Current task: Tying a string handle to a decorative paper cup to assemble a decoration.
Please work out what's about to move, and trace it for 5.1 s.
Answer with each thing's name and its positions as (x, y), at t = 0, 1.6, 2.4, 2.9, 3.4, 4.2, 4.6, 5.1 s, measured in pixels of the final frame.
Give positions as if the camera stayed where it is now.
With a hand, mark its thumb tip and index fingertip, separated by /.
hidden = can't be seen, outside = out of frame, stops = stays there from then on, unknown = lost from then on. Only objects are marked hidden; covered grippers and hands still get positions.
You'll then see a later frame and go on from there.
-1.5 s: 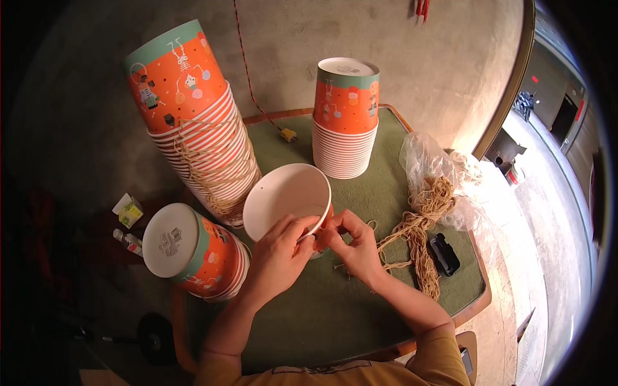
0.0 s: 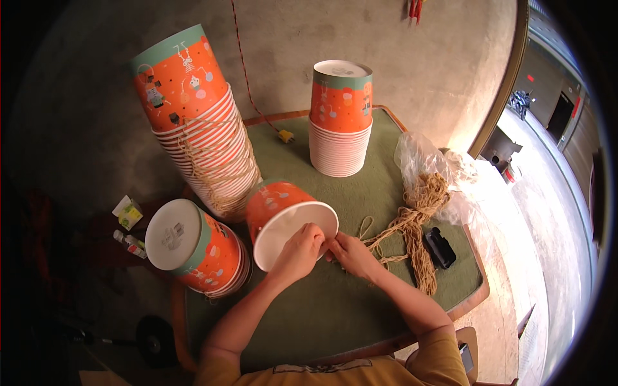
orange decorative paper cup: (289, 222) (290, 228) (304, 223) (300, 233) stops
piece of twine string: (325, 241) (324, 248) (329, 255) (324, 263) stops
left hand: (320, 237)/(316, 236) (320, 243)/(320, 242) (324, 254)/(321, 251) (323, 261)/(320, 256) (324, 268)/(323, 264) (322, 263)/(322, 261) (323, 263)/(325, 261) (322, 265)/(325, 267)
right hand: (328, 238)/(327, 243) (325, 245)/(324, 253) (334, 263)/(339, 259) (328, 264)/(332, 265) (327, 261)/(328, 262) (336, 270)/(336, 264) (334, 273)/(335, 265) (331, 275)/(327, 267)

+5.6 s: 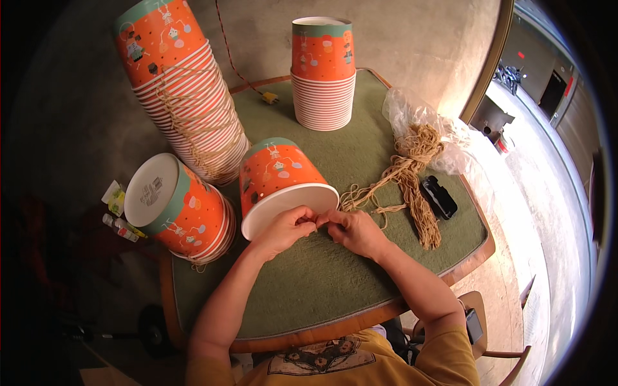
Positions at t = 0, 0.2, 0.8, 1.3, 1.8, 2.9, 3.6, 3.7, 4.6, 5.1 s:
left hand: (313, 226)/(317, 224) (316, 227)/(318, 224) (312, 228)/(314, 212) (308, 220)/(305, 208) (308, 216)/(304, 210) (312, 219)/(307, 218) (297, 213)/(295, 212) (296, 212)/(293, 210) (312, 217)/(307, 215) (309, 235)/(307, 228)
right hand: (333, 228)/(321, 222) (333, 228)/(321, 222) (330, 225)/(322, 214) (325, 229)/(311, 212) (321, 228)/(311, 210) (321, 223)/(321, 216) (321, 231)/(321, 225) (320, 234)/(321, 228) (323, 238)/(322, 229) (317, 233)/(318, 227)

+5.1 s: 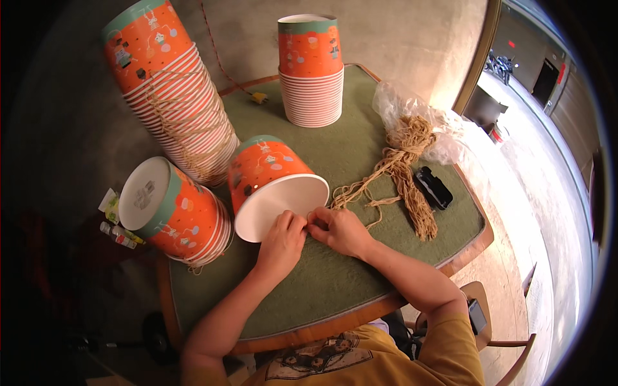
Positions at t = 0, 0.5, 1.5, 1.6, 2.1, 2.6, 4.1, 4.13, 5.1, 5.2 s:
orange decorative paper cup: (275, 185) (271, 187) (269, 188) (269, 189) (269, 189) (275, 184) (269, 184) (269, 184) (260, 189) (260, 189)
piece of twine string: (306, 226) (315, 225) (301, 223) (300, 223) (299, 221) (302, 216) (293, 222) (293, 222) (295, 228) (295, 228)
left hand: (304, 232)/(301, 225) (302, 224)/(295, 221) (294, 220)/(291, 218) (294, 219)/(291, 218) (297, 224)/(291, 215) (290, 230)/(296, 216) (286, 229)/(283, 221) (287, 230)/(284, 222) (283, 226)/(279, 221) (283, 227)/(279, 221)
right hand: (312, 230)/(313, 223) (337, 225)/(340, 220) (305, 232)/(310, 221) (306, 233)/(309, 219) (303, 224)/(305, 219) (302, 222)/(303, 220) (300, 223)/(299, 220) (300, 223)/(299, 220) (305, 237)/(306, 229) (305, 238)/(306, 229)

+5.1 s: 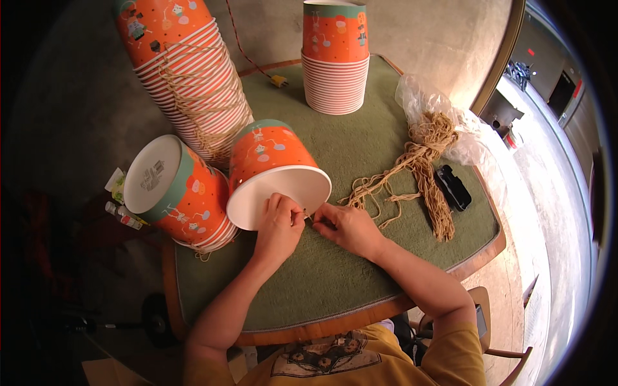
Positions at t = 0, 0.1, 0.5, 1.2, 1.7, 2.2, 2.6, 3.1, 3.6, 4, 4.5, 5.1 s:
orange decorative paper cup: (276, 175) (276, 174) (275, 175) (277, 173) (272, 174) (275, 174) (277, 172) (280, 169) (309, 152) (302, 155) (286, 145) (272, 145)
piece of twine string: (310, 218) (310, 218) (309, 217) (309, 217) (308, 217) (311, 215) (310, 215) (315, 219) (323, 217) (311, 218) (306, 197) (289, 177)
left hand: (297, 215)/(294, 210) (298, 216)/(293, 209) (295, 212)/(291, 207) (299, 212)/(294, 207) (296, 210)/(293, 207) (296, 211)/(292, 207) (302, 219)/(300, 207) (302, 222)/(296, 217) (298, 217)/(304, 208) (283, 203)/(284, 202) (275, 190)/(276, 189) (257, 183)/(251, 180)
right hand: (320, 228)/(322, 219) (320, 229)/(322, 220) (320, 230)/(321, 221) (322, 228)/(320, 223) (319, 223)/(317, 220) (318, 219)/(318, 216) (319, 204)/(320, 204) (320, 206)/(319, 213) (335, 193)/(323, 224) (322, 197)/(313, 233) (311, 170)/(305, 207) (301, 180)/(297, 201)

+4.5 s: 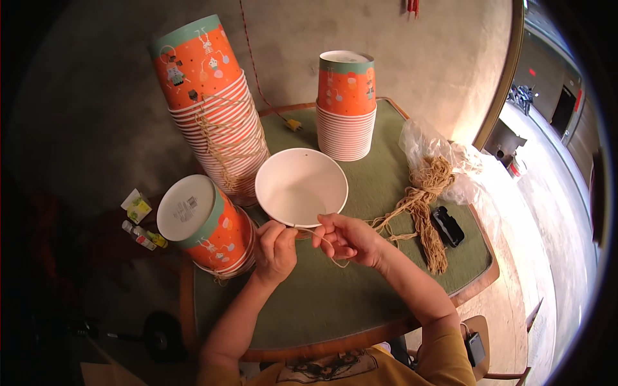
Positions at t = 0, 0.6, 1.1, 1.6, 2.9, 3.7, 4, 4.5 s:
orange decorative paper cup: (301, 189) (289, 188) (292, 187) (306, 190) (306, 211) stops
piece of twine string: (318, 236) (305, 220) (325, 203) (335, 176) (343, 189) (347, 184) stops
left hand: (291, 229)/(293, 229) (275, 221)/(270, 218) (329, 223)/(327, 199) (277, 216)/(283, 214) (353, 252)/(356, 247) (334, 225)/(324, 223) (345, 232)/(336, 229) (340, 237)/(333, 232)
right hand: (323, 213)/(316, 244) (314, 223)/(310, 240) (341, 203)/(330, 219) (367, 173)/(352, 190) (358, 186)/(345, 206) (367, 183)/(365, 176) (351, 227)/(347, 225) (353, 230)/(353, 230)

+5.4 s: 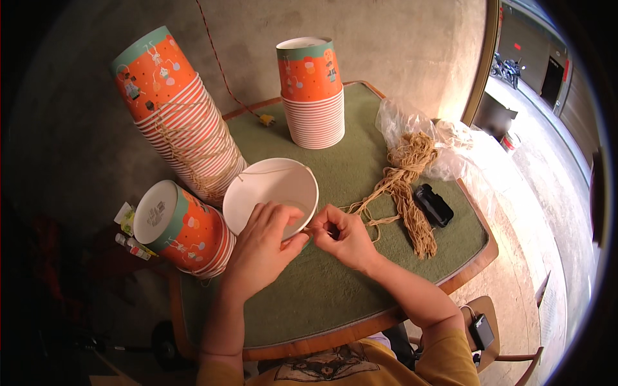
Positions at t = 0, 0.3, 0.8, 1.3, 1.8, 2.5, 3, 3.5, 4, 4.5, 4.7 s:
orange decorative paper cup: (271, 201) (271, 200) (271, 200) (272, 201) (272, 201) (272, 201) (265, 208) (272, 213) stops
piece of twine string: (306, 170) (306, 170) (306, 169) (306, 170) (306, 169) (307, 170) (300, 175) (310, 179) (312, 222) (294, 227) (294, 228)
left hand: (301, 238)/(296, 219) (308, 238)/(307, 221) (302, 228)/(298, 222) (300, 241)/(295, 223) (301, 237)/(297, 221) (292, 226)/(295, 217) (295, 235)/(296, 234) (307, 241)/(303, 240) (302, 223)/(302, 224) (306, 225)/(307, 226) (311, 231)/(311, 225)
right hand: (313, 231)/(321, 232) (314, 230)/(318, 232) (313, 229)/(312, 229) (314, 235)/(317, 233) (313, 230)/(317, 230) (309, 229)/(315, 230) (306, 243)/(312, 241) (320, 224)/(323, 233) (317, 222)/(316, 233) stops

